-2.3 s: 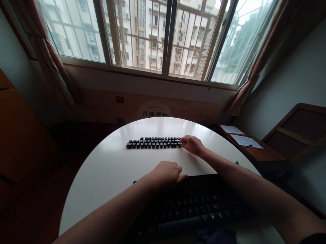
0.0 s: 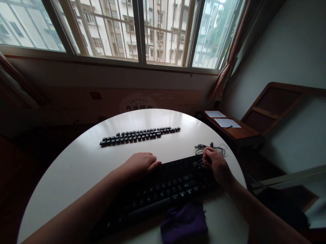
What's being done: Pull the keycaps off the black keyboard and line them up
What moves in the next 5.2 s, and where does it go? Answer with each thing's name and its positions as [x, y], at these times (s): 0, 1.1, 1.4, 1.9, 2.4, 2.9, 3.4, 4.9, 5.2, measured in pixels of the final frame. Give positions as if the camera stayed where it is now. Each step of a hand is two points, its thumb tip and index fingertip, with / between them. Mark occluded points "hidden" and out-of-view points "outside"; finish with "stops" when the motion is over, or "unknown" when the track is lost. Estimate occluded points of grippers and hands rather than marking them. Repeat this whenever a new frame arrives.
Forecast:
wire keycap puller: [208, 158] [161, 125] [156, 133] [162, 131] [168, 136] hidden hidden [211, 153] [210, 155]
black keycap: [201, 165] [146, 144] [147, 140] [155, 134] [163, 137] [163, 135] stops
left hand: [161, 163]/[152, 169] [150, 142]/[149, 150] [152, 143]/[150, 149] [153, 146]/[150, 153] [159, 161]/[153, 168] stops
right hand: [205, 150]/[205, 156] [152, 125]/[156, 134] [153, 136]/[147, 138] [157, 140]/[154, 138] [165, 140]/[161, 138] [164, 137]/[162, 136] [163, 136]/[161, 134] [208, 143]/[207, 154] [206, 145]/[206, 156]

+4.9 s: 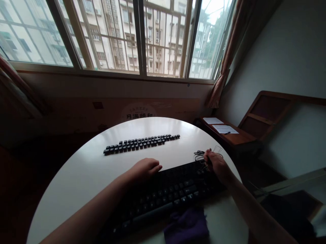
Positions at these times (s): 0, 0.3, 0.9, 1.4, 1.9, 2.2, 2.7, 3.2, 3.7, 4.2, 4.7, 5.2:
wire keycap puller: [210, 159] [209, 160] [206, 164] [208, 163] [212, 162] [189, 154] [160, 146] [161, 148] [162, 149] hidden hidden hidden
black keycap: hidden hidden hidden hidden [205, 174] [181, 162] [156, 157] [153, 152] [155, 151] [167, 136] [167, 142] [167, 141]
left hand: [162, 167]/[155, 174] [163, 167]/[154, 174] [163, 167]/[154, 173] [163, 167]/[154, 174] [163, 168]/[156, 175] [165, 170]/[157, 173] [159, 157]/[159, 166] [157, 151]/[154, 156] [159, 153]/[158, 157] [163, 167]/[163, 171] [164, 176]/[164, 174] [164, 175]/[164, 174]
right hand: [206, 150]/[206, 160] [205, 152]/[205, 162] [202, 157]/[205, 169] [205, 155]/[206, 167] [210, 153]/[210, 164] [186, 148]/[189, 159] [157, 154]/[162, 159] [159, 137]/[154, 140] [158, 156]/[156, 156] [169, 140]/[167, 139] [169, 145]/[166, 143] [168, 143]/[166, 142]

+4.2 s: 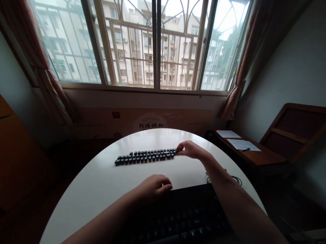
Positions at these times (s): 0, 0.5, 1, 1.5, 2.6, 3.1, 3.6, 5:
wire keycap puller: hidden hidden hidden hidden [203, 155] [228, 184] [226, 185] [234, 182]
left hand: [172, 186]/[172, 191] [172, 197]/[173, 194] [172, 196]/[173, 193] stops
right hand: [179, 155]/[177, 153] [179, 159]/[177, 157] [178, 157]/[177, 156] [177, 157]/[176, 155] [206, 139]/[196, 151] [223, 171]/[227, 184] [221, 173]/[224, 186] [227, 169]/[229, 182]

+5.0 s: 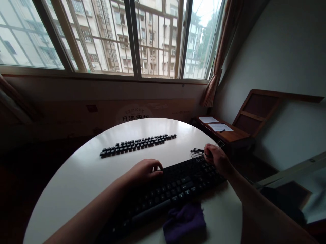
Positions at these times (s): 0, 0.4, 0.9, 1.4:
wire keycap puller: [210, 153] [166, 139] [159, 143] [153, 145]
black keycap: [203, 165] [163, 150] [152, 151] [147, 147]
left hand: [162, 173]/[162, 171] [158, 156]/[159, 158] [153, 153]/[153, 160] [149, 148]/[150, 155]
right hand: [206, 144]/[207, 153] [160, 142]/[167, 148] [153, 146]/[158, 152] [151, 146]/[147, 148]

